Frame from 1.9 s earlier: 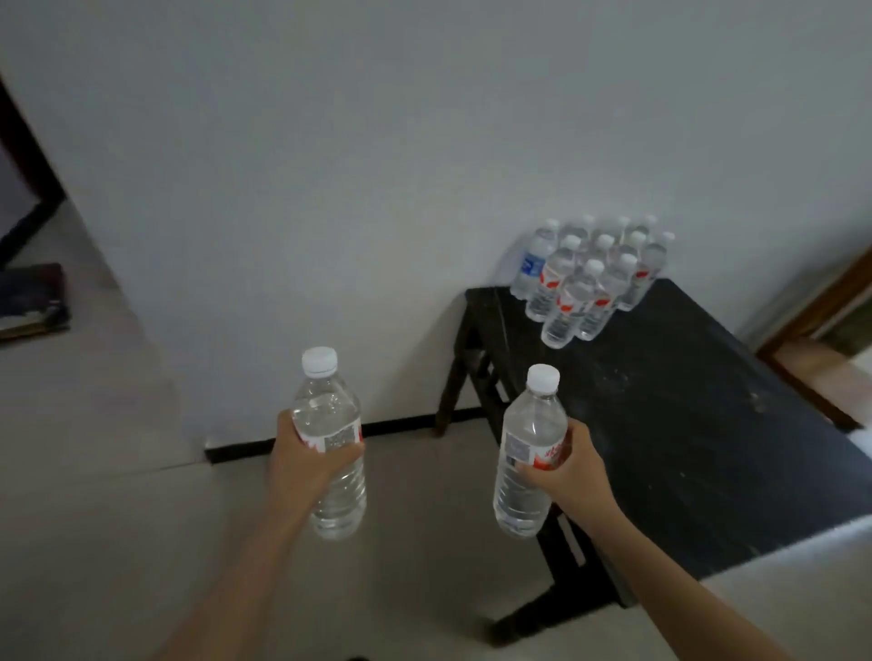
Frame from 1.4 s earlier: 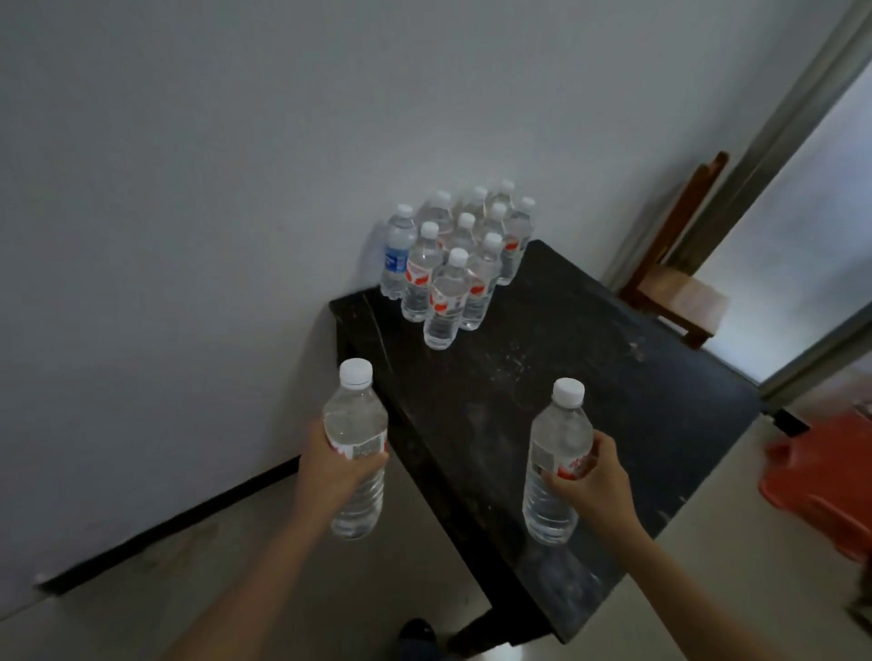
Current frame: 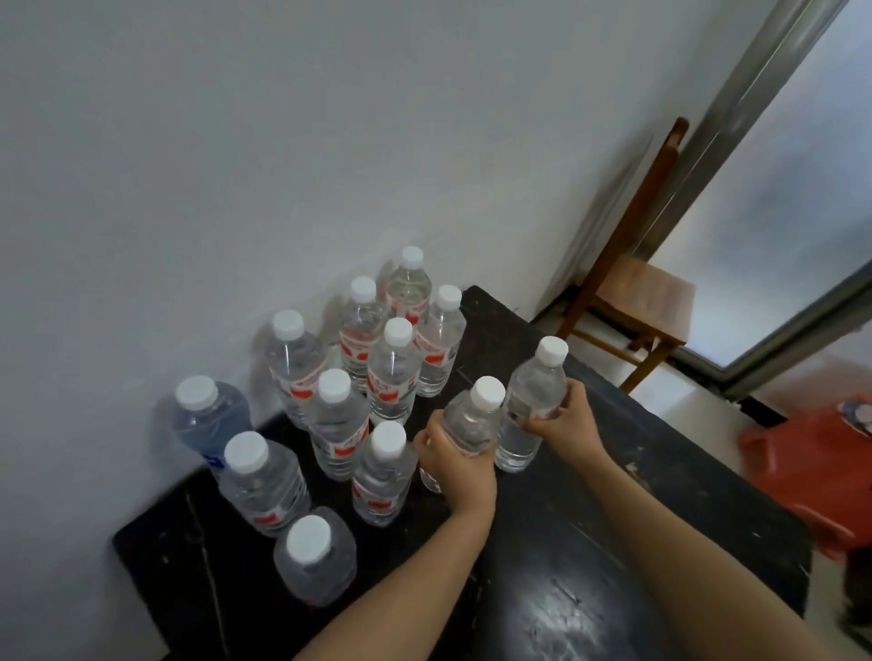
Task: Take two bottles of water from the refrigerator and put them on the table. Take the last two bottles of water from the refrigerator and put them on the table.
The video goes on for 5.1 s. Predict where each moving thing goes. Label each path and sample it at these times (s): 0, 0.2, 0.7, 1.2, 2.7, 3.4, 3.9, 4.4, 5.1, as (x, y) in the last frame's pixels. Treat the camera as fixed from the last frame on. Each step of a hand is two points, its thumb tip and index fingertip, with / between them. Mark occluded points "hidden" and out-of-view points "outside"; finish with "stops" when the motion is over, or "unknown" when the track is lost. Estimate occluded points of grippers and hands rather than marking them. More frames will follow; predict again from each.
clear water bottle with red label: (461, 433) (452, 417) (437, 415) (427, 421) (427, 421) hidden hidden hidden hidden
clear water bottle with red label: (529, 406) (511, 375) (479, 381) (476, 379) (476, 379) hidden hidden hidden hidden
left hand: (493, 436)/(445, 409) (483, 419)/(433, 397) (471, 414)/(410, 385) (526, 445)/(491, 390) outside unknown
right hand: (517, 422)/(547, 379) (497, 396)/(527, 355) (473, 417)/(511, 358) (561, 481)/(595, 418) unknown

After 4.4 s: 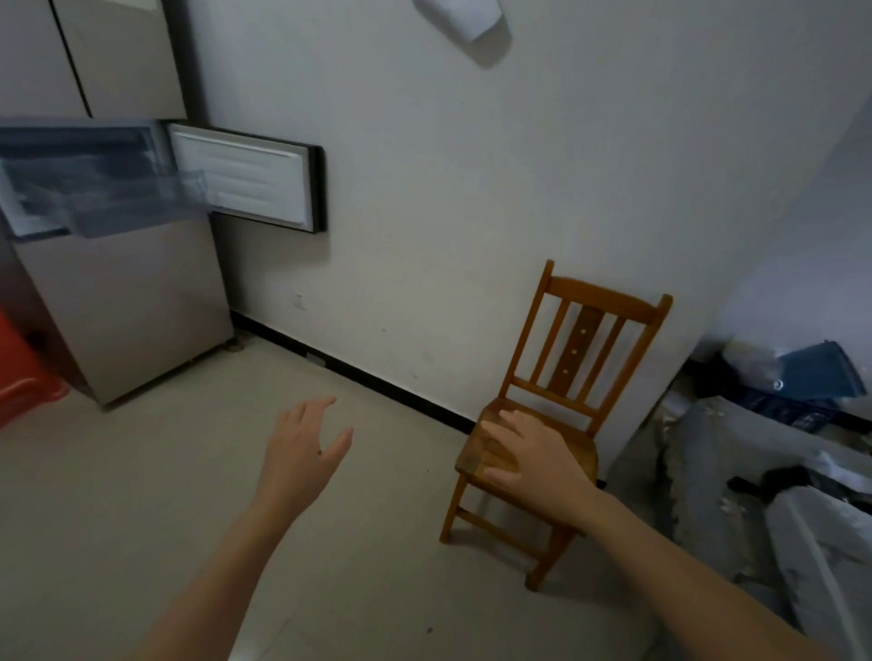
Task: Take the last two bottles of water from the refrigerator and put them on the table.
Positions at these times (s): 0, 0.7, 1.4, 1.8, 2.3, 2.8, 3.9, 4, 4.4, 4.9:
left hand: (344, 432)/(329, 401) (377, 317)/(359, 297) (289, 295)/(266, 282) (245, 252)/(224, 240) (206, 226)/(187, 215) (166, 204)/(147, 194) (74, 173)/(59, 167) (72, 175)/(55, 170) (70, 177)/(54, 179) (66, 181)/(53, 181)
right hand: (479, 463)/(479, 413) (472, 338)/(468, 309) (366, 289)/(354, 270) (311, 254)/(300, 239) (261, 227)/(248, 213) (218, 201)/(205, 188) (126, 176)/(115, 168) (119, 180)/(107, 172) (97, 200)/(77, 187) (81, 196)/(85, 198)

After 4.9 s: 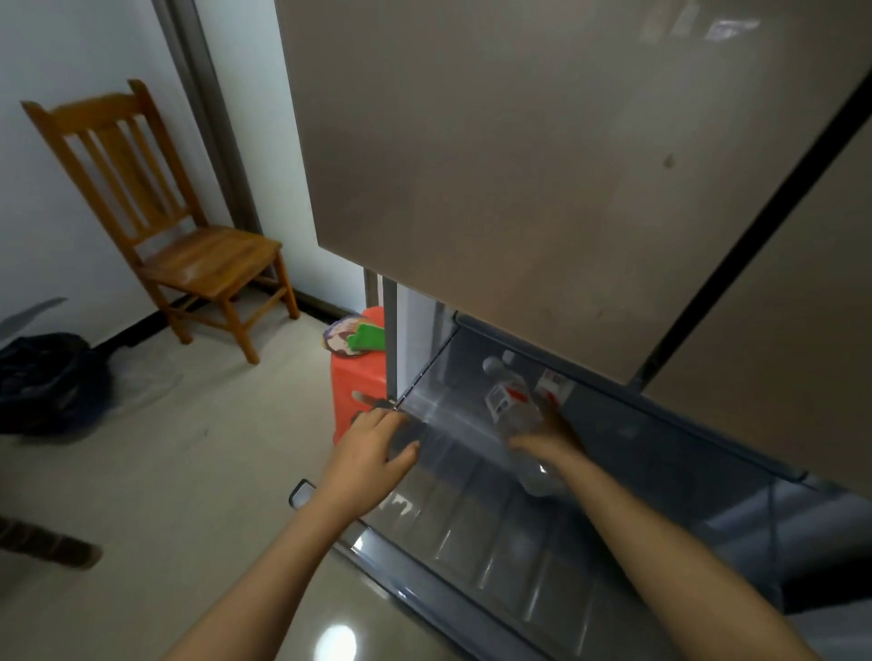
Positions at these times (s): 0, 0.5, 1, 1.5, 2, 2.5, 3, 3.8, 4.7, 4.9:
clear water bottle with red label: (522, 425) (457, 445) (388, 437) (391, 442) (390, 446) (268, 379) outside outside hidden hidden
clear water bottle with red label: (556, 387) (556, 387) (551, 388) (554, 420) (541, 424) (515, 433) (61, 384) outside hidden hidden
left hand: (415, 437)/(412, 413) (463, 423)/(439, 394) (399, 435)/(352, 382) (415, 452)/(358, 386) (417, 461)/(365, 387) (271, 409)/(269, 320) outside outside unknown
right hand: (507, 421)/(529, 416) (470, 483)/(484, 426) (535, 409)/(546, 367) (528, 424)/(526, 378) (519, 454)/(559, 390) (475, 455)/(556, 373) (75, 429)/(113, 304) outside unknown

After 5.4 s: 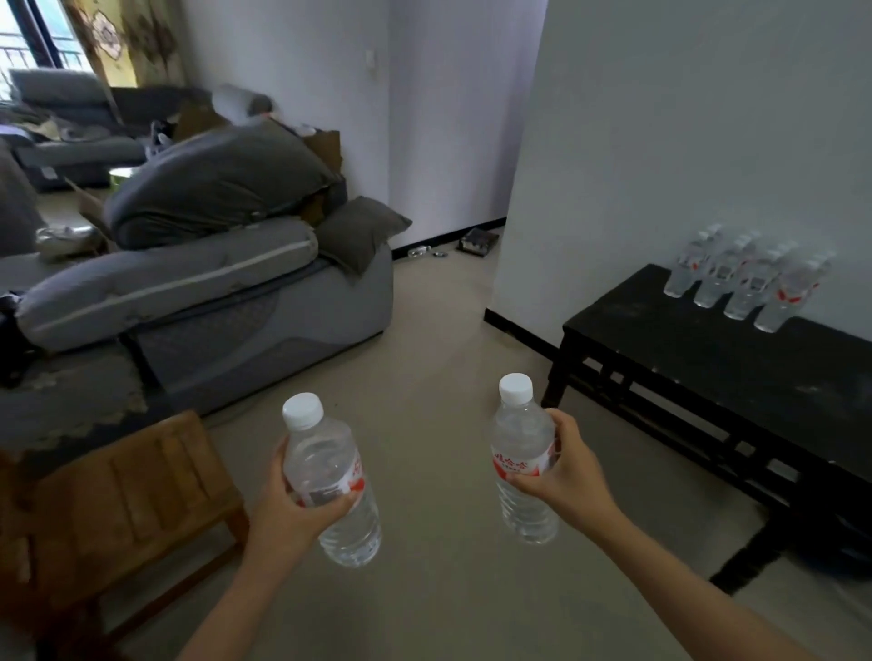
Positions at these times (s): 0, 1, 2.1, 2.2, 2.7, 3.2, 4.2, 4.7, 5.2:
clear water bottle with red label: (331, 481) (234, 290) (350, 229) (359, 222) (411, 214) (487, 231) (641, 258) (677, 283) (676, 281)
clear water bottle with red label: (525, 459) (359, 284) (413, 229) (422, 226) (465, 220) (531, 247) (658, 272) (669, 281) (710, 277)
left hand: (357, 498)/(313, 432) (246, 288)/(219, 257) (356, 222)/(346, 206) (365, 215)/(357, 203) (412, 205)/(411, 197) (486, 226)/(494, 208) (634, 249)/(653, 233) (670, 270)/(684, 266) (673, 274)/(693, 260)
right hand: (498, 475)/(530, 412) (339, 287)/(355, 257) (401, 226)/(415, 208) (410, 224)/(423, 206) (450, 212)/(473, 202) (518, 236)/(546, 231) (647, 265)/(678, 258) (660, 275)/(690, 265) (697, 268)/(731, 263)

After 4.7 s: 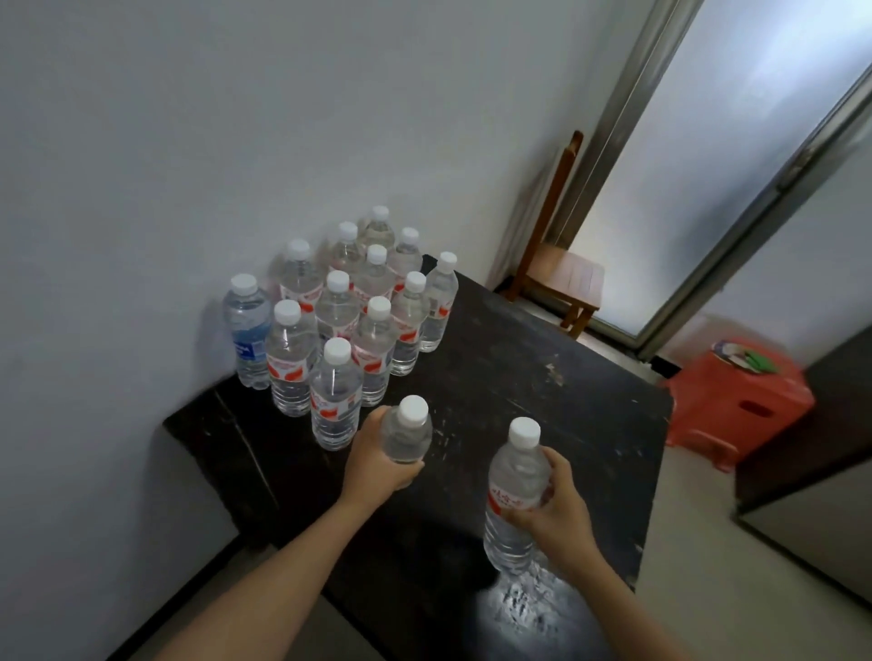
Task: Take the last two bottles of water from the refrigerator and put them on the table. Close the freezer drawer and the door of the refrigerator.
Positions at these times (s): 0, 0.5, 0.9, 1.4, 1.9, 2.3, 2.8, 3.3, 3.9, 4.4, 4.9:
clear water bottle with red label: (405, 439) (387, 435) (378, 435) (382, 430) (382, 430) (382, 430) (382, 430) (382, 430) hidden hidden hidden
clear water bottle with red label: (515, 496) (452, 391) (421, 385) (422, 388) (422, 388) (422, 388) (422, 388) (422, 388) hidden hidden hidden
left hand: (426, 459)/(406, 419) (413, 448)/(391, 394) (402, 450)/(376, 392) (384, 461)/(359, 403) (337, 485)/(336, 464) (351, 511)/(361, 490) outside unknown
right hand: (495, 510)/(528, 449) (437, 405)/(466, 354) (402, 395)/(438, 354) (421, 432)/(467, 366) (486, 505)/(531, 442) (519, 617)/(596, 565) outside unknown

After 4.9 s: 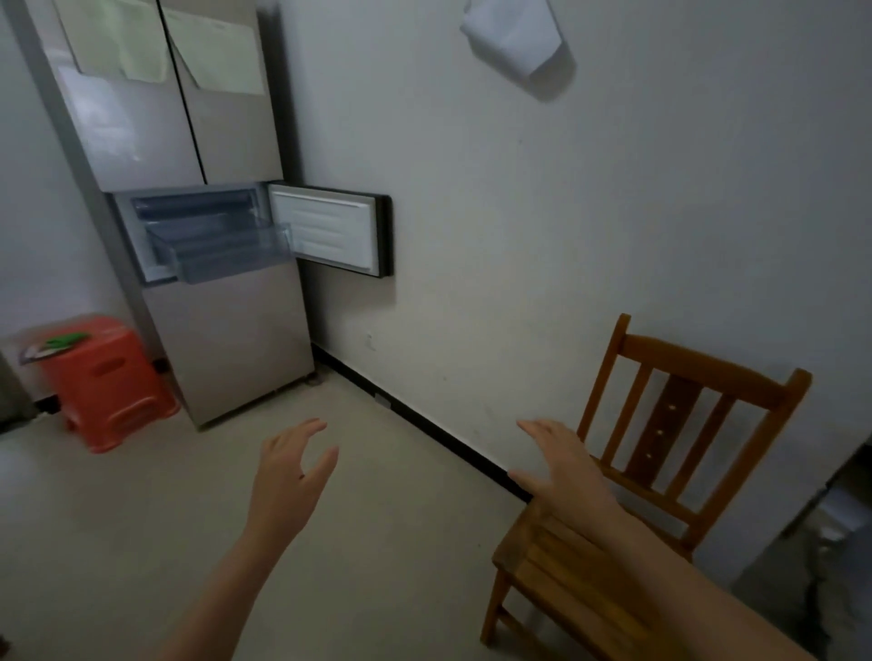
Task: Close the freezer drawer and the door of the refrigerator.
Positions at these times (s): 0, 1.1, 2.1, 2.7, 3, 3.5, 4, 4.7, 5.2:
left hand: (329, 449)/(322, 423) (284, 314)/(271, 299) (283, 274)/(270, 266) (228, 266)/(217, 260) (225, 271)/(210, 262) (229, 261)/(209, 239) (225, 269)/(205, 246) (223, 267)/(200, 243) (205, 244)/(184, 221)
right hand: (505, 461)/(515, 410) (389, 299)/(388, 277) (345, 263)/(338, 251) (289, 248)/(285, 238) (284, 249)/(279, 237) (274, 255)/(264, 240) (269, 248)/(260, 237) (268, 257)/(251, 236) (242, 237)/(230, 217)

